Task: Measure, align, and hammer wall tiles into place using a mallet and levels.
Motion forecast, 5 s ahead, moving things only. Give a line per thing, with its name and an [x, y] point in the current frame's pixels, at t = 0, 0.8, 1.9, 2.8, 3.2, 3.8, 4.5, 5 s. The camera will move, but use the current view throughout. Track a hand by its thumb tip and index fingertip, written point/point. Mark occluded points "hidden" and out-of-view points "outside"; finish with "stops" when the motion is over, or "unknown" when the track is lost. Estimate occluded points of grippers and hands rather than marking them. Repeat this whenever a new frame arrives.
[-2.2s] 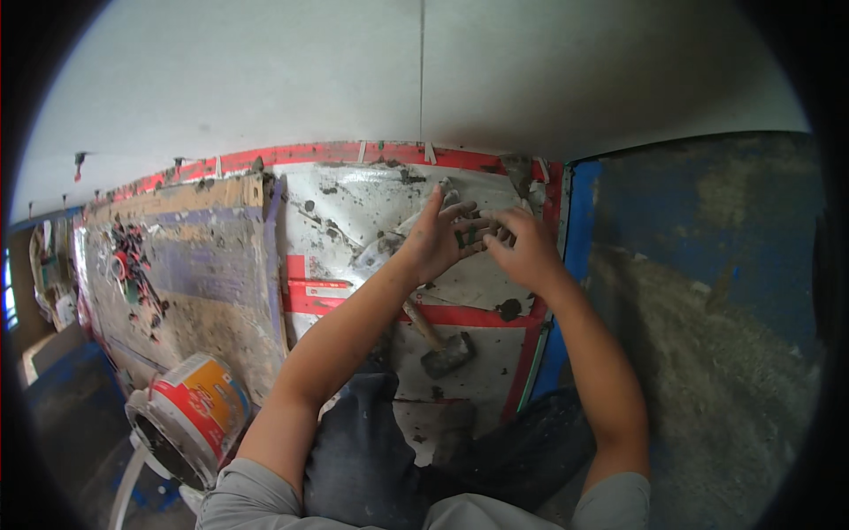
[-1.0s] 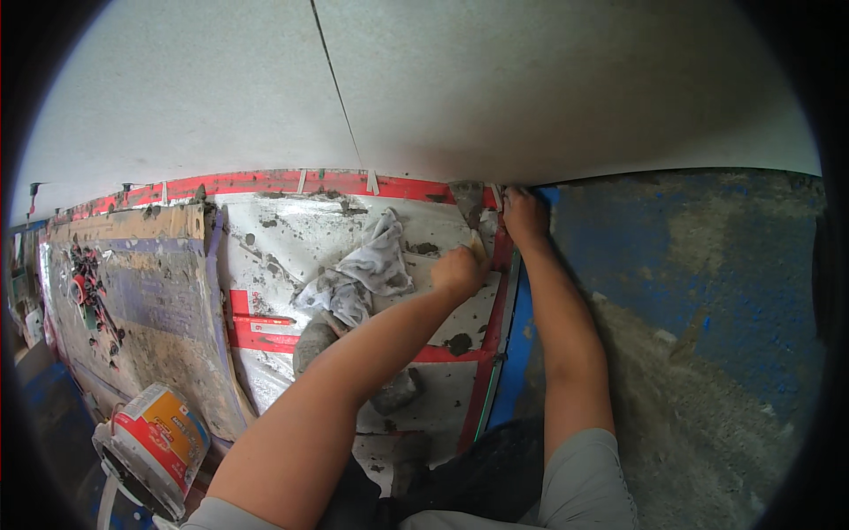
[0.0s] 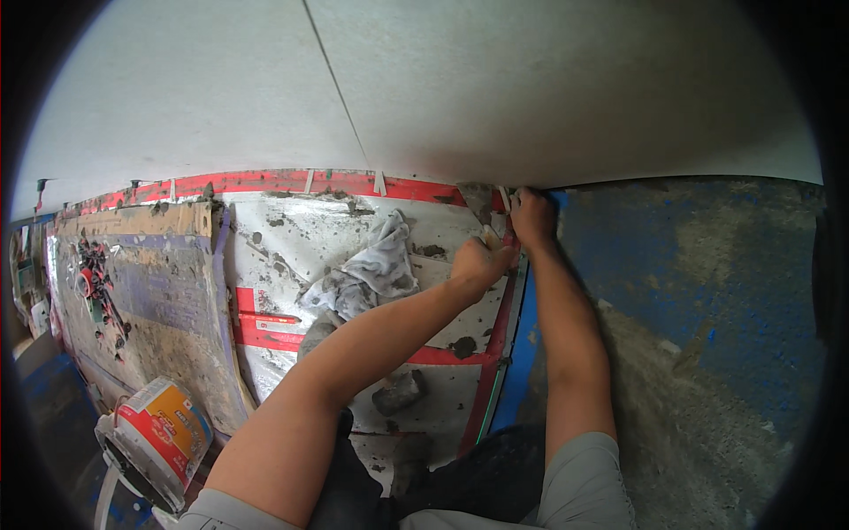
mortar-stained putty knife: [483, 216] [482, 214] [471, 214] [444, 210] [461, 209] [477, 215] [485, 212] hidden
left hand: [512, 255]/[492, 260] [382, 214]/[385, 204] [408, 211]/[411, 214] [403, 191]/[406, 192] [393, 181]/[388, 183] [392, 182]/[386, 183] [395, 180]/[389, 183] [317, 340]/[315, 335]
right hand: [515, 197]/[522, 196] [478, 244]/[494, 224] [469, 234]/[482, 214] [434, 227]/[438, 213] [446, 226]/[453, 215] [476, 235]/[495, 222] [478, 239]/[494, 228] [468, 294]/[482, 271]

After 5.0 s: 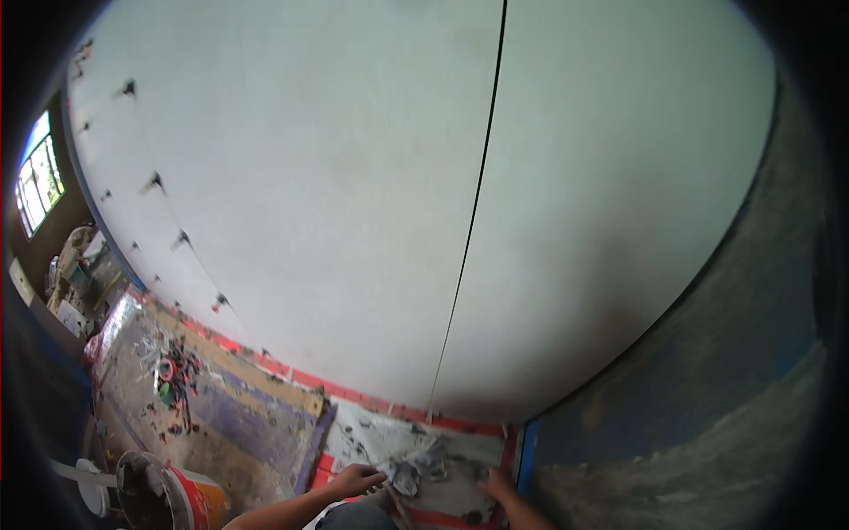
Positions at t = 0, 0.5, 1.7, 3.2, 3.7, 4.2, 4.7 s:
left hand: [388, 478]/[384, 481] [403, 496]/[391, 473] [428, 494]/[419, 469] [468, 478]/[465, 480] [499, 448]/[505, 458] [509, 442]/[510, 452] [512, 443]/[513, 453]
right hand: [480, 484]/[491, 471] [670, 297]/[689, 279] [758, 175]/[756, 168] [497, 455]/[503, 444] [518, 437]/[522, 436] [521, 429]/[526, 431] [525, 428]/[527, 430]

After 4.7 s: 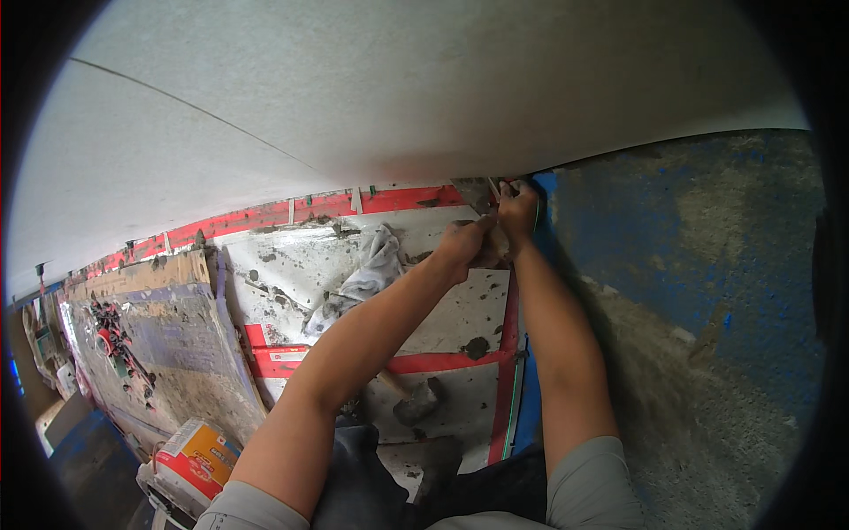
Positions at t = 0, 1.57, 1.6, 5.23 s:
mortar-stained putty knife: [480, 204] [394, 399] stops

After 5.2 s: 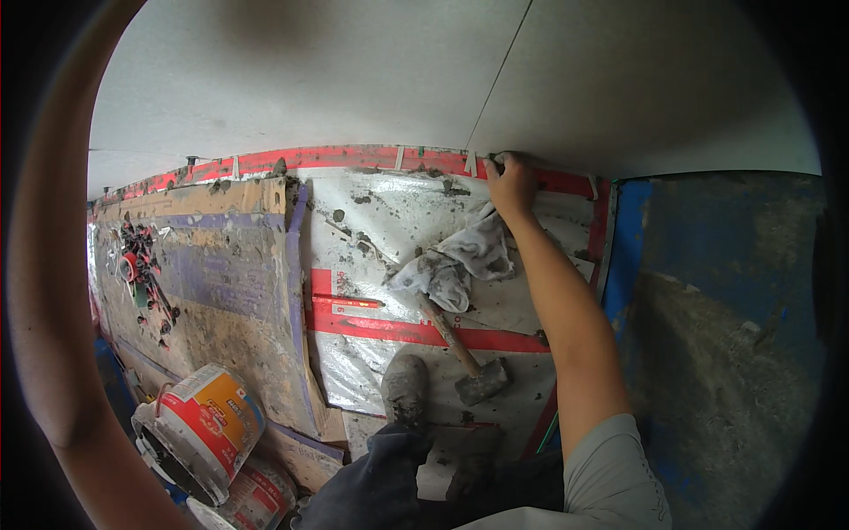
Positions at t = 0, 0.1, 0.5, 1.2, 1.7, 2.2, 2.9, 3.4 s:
rubber mallet with wooden handle: [468, 363] [468, 363] [468, 363] [468, 363] [468, 363] [468, 363] [468, 363] [441, 342]
white tile wedge: [471, 163] [471, 163] [484, 161] [467, 248] hidden hidden hidden hidden
right hand: [487, 162]/[499, 162] [476, 159]/[491, 161] [481, 175]/[486, 174] [537, 254]/[548, 248] [483, 168]/[497, 165] [485, 162]/[495, 165] [497, 157]/[508, 161] [451, 338]/[451, 351]

